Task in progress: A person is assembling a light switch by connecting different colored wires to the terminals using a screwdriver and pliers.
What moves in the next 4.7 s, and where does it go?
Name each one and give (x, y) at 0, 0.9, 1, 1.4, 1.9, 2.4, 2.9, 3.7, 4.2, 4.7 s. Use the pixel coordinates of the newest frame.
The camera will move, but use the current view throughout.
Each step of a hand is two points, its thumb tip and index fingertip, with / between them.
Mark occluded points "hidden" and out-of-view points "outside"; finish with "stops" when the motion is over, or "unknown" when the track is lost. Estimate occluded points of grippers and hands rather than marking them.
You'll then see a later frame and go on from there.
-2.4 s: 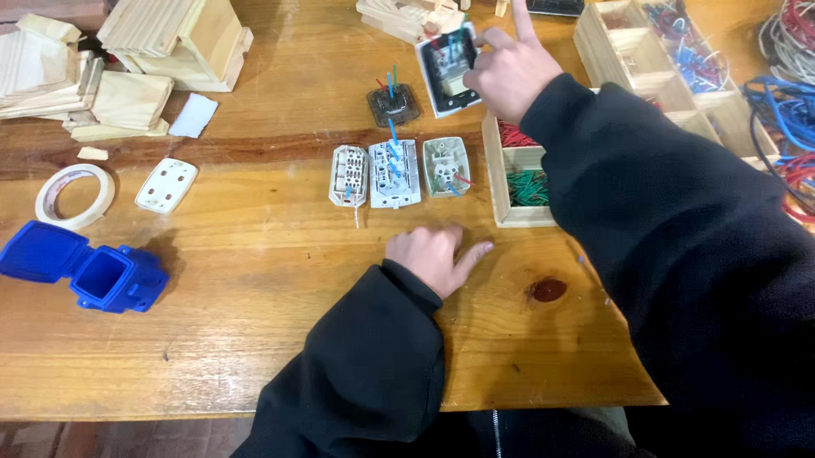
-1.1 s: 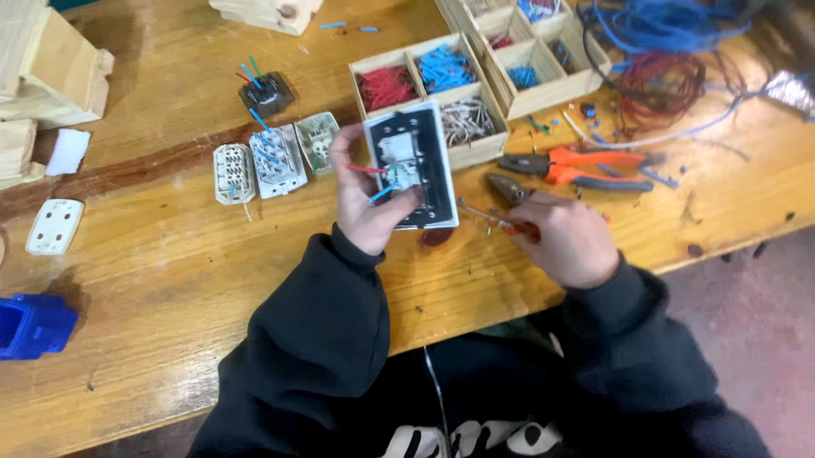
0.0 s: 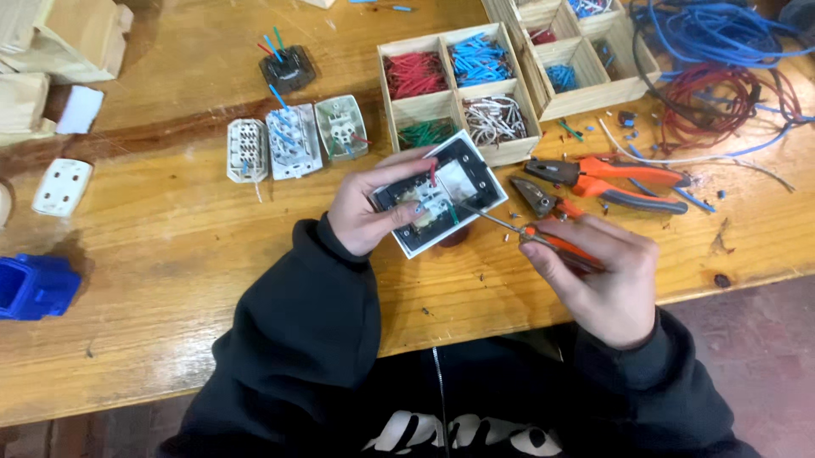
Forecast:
black and white switch plate: (439, 195) (453, 191) (450, 188) (450, 190) (435, 188) (435, 191) (433, 189) (434, 189) (432, 186) (418, 166)
orange-handled screwdriver: (532, 235) (545, 229) (550, 226) (539, 230) (516, 227) (519, 219) (515, 220) (519, 215) (519, 211) (526, 217)
short green wire: (453, 212) (456, 220) (456, 213) (462, 213) (444, 199) (441, 208) (440, 207) (433, 203) (432, 202) (433, 185)
short red wire: (433, 173) (435, 178) (430, 174) (439, 173) (424, 163) (425, 168) (425, 162) (424, 156) (422, 155) (395, 143)
left hand: (424, 207)/(433, 163) (445, 219)/(440, 167) (439, 212)/(433, 160) (443, 213)/(439, 164) (428, 199)/(421, 157) (430, 205)/(422, 161) (428, 199)/(421, 157) (431, 195)/(425, 158) (427, 190)/(420, 153) (418, 178)/(396, 124)
right hand: (526, 246)/(536, 231) (550, 227)/(545, 257) (557, 221)/(556, 263) (547, 221)/(561, 271) (513, 227)/(510, 240) (514, 216)/(514, 205) (511, 224)/(511, 210) (518, 220)/(512, 215) (522, 211)/(517, 214) (530, 235)/(534, 214)

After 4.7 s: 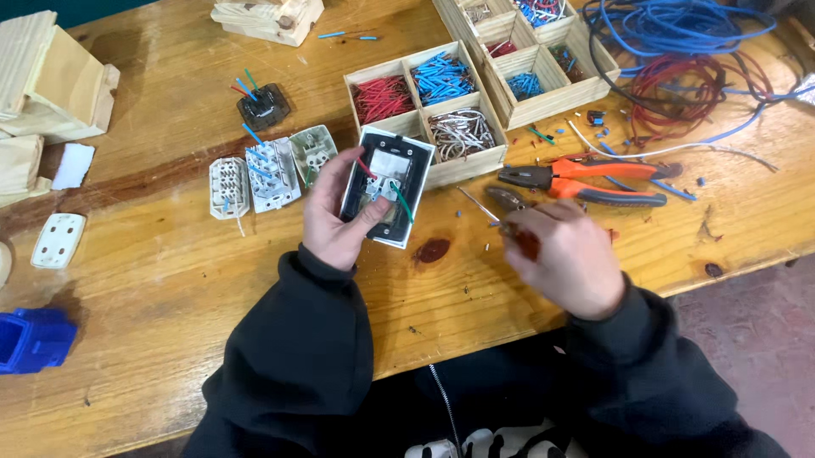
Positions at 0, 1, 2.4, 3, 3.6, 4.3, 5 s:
black and white switch plate: (387, 187) (436, 221) (424, 275) (424, 275) (424, 275) (435, 271) (446, 265)
short green wire: (404, 204) (457, 229) (452, 244) (456, 254) (446, 210) (429, 225) (429, 225)
short red wire: (364, 167) (428, 213) hidden hidden (408, 257) (422, 247) (420, 242)
left hand: (387, 198)/(361, 149) (437, 236)/(433, 211) (430, 246)/(432, 244) (432, 256)/(437, 263) (384, 225)/(390, 222) (438, 294)/(415, 247) (435, 269)/(427, 252)
right hand: (508, 243)/(510, 221) (472, 240)/(465, 247) (471, 244)/(473, 240) (470, 240)/(471, 247) (463, 205)/(454, 202) (497, 254)/(503, 227) (478, 255)/(494, 237)

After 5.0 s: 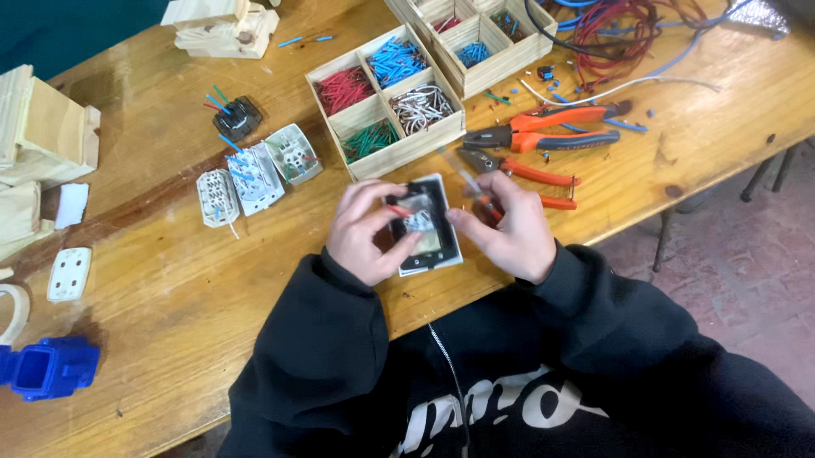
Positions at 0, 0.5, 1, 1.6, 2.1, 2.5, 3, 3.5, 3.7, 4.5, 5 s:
black and white switch plate: (423, 225) (423, 218) (434, 256) (374, 192) (384, 194) (388, 195) (382, 198) (377, 194) stops
orange-handled screwdriver: (481, 196) (487, 208) (473, 205) (451, 226) (455, 227) (452, 227) (446, 231) (449, 221) (446, 222) (449, 220) (447, 211)
short blue wire: hidden hidden hidden (365, 206) (376, 217) (382, 214) (378, 210) stops
short red wire: (399, 211) (386, 215) (401, 288) (372, 231) (384, 236) (390, 233) (385, 227) stops
left hand: (417, 235)/(407, 220) (422, 236)/(398, 191) (445, 292)/(438, 207) (398, 215)/(348, 158) (412, 224)/(358, 153) (417, 229)/(375, 156) (404, 225)/(371, 161) (412, 222)/(366, 151) (410, 223)/(360, 151) stops
right hand: (454, 214)/(466, 195) (459, 214)/(461, 228) (446, 216)/(462, 239) (452, 237)/(436, 222) (454, 222)/(452, 256) (454, 219)/(453, 252) (435, 235)/(433, 222) (450, 213)/(440, 213) (437, 225)/(436, 214) (440, 220)/(436, 209) (444, 213)/(438, 203)

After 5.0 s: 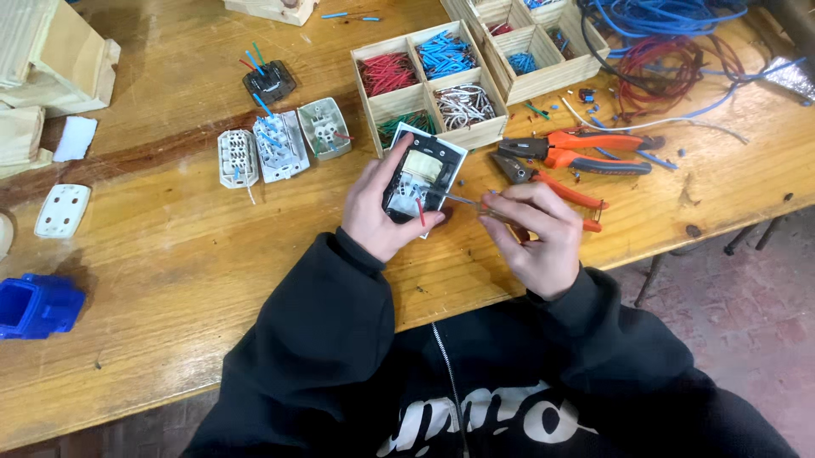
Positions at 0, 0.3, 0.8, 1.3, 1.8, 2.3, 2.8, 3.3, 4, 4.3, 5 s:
black and white switch plate: (420, 178) (418, 177) (418, 176) (401, 172) (426, 201) (447, 227) (455, 237) (454, 247) stops
orange-handled screwdriver: (488, 209) (484, 212) (484, 211) (506, 194) (502, 199) (504, 193) (504, 193) (504, 193) (504, 193) hidden hidden
short blue wire: (413, 192) (410, 190) (411, 190) hidden hidden hidden (476, 223) (479, 205) (466, 210) (437, 185) (429, 197)
short red wire: (422, 212) (421, 210) (421, 208) (407, 199) (429, 220) (453, 245) hidden hidden (448, 253) stops
left hand: (444, 215)/(408, 130) (443, 213)/(405, 130) (442, 213)/(405, 132) (426, 196)/(385, 123) (438, 229)/(421, 178) (452, 256)/(457, 207) (450, 260)/(457, 214) (468, 264)/(462, 202) (445, 211)/(452, 216) (412, 189)/(416, 189) (395, 208)/(395, 203)
right hand: (484, 210)/(483, 198) (491, 209)/(479, 202) (480, 216)/(484, 196) (506, 203)/(512, 189) (482, 210)/(486, 195) (478, 220)/(476, 218) (492, 213)/(484, 219) (500, 197)/(496, 189) (490, 203)/(487, 211) (460, 174)/(461, 180) (445, 191)/(446, 192)

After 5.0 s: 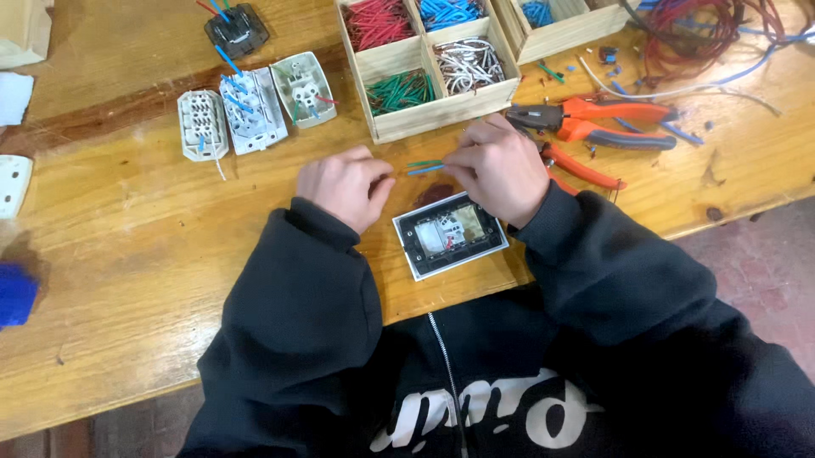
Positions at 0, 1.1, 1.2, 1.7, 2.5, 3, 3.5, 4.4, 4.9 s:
black and white switch plate: (450, 233) (434, 170) (425, 162) (423, 143) (423, 140) (423, 136) (417, 134) stops
orange-handled screwdriver: hidden (534, 171) (533, 194) (484, 219) (488, 209) (496, 206) (494, 196) (494, 197) (499, 202)
short red wire: (450, 243) (422, 180) (411, 168) (429, 184) (432, 175) (436, 187) (430, 184) (431, 173) (433, 175)
left hand: (388, 183)/(388, 178) (435, 210)/(432, 154) (430, 195)/(420, 137) (447, 196)/(413, 136) (446, 190)/(426, 132) (428, 171)/(426, 145) (419, 164)/(421, 143) (418, 158)/(418, 132) (418, 157)/(421, 133)
right hand: (445, 164)/(446, 165) (564, 186)/(529, 157) (537, 209)/(518, 180) (492, 215)/(464, 214) (473, 216)/(473, 195) (499, 195)/(488, 233) (481, 202)/(487, 178) (490, 196)/(480, 185) (483, 207)/(487, 171)

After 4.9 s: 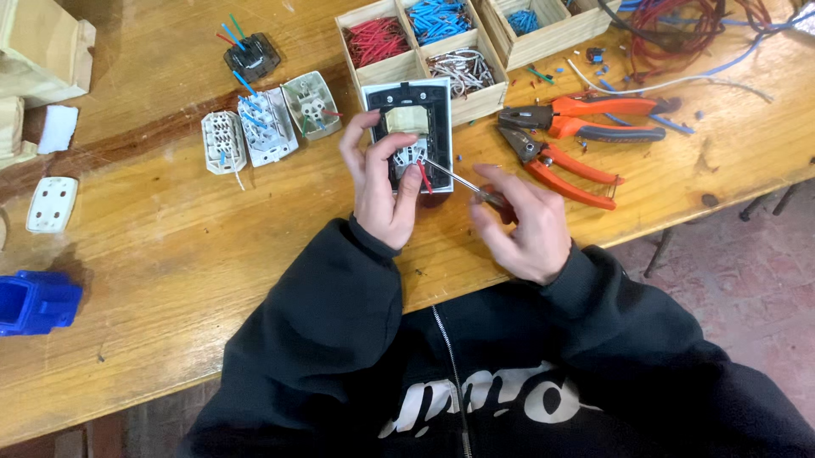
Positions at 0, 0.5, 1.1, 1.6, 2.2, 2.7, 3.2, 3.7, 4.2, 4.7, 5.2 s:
black and white switch plate: (409, 137) (410, 140) (403, 139) (402, 136) (398, 139) (398, 139) (404, 152) (444, 176) (465, 205) (455, 210) (463, 227)
orange-handled screwdriver: (488, 198) (490, 187) (483, 191) (484, 195) (482, 193) (495, 189) (505, 176) (510, 171) stops
short red wire: (425, 177) (425, 177) (420, 176) (421, 178) (418, 180) (420, 172) (440, 175) (473, 192) (489, 203) (520, 199) (500, 183)
left hand: (412, 162)/(412, 139) (411, 162)/(412, 139) (406, 163)/(406, 141) (405, 161)/(402, 139) (403, 163)/(401, 142) (403, 158)/(401, 136) (417, 163)/(417, 145) (456, 194)/(456, 173) (471, 212)/(477, 189) (468, 217)/(468, 197) (468, 237)/(472, 213)
right hand: (474, 205)/(476, 171) (482, 187)/(478, 181) (479, 195)/(476, 182) (472, 202)/(482, 161) (474, 201)/(475, 170) (486, 190)/(485, 177) (500, 180)/(507, 161) (482, 195)/(482, 189) (513, 189)/(498, 194) (553, 181)/(543, 185) (524, 172)/(517, 177)

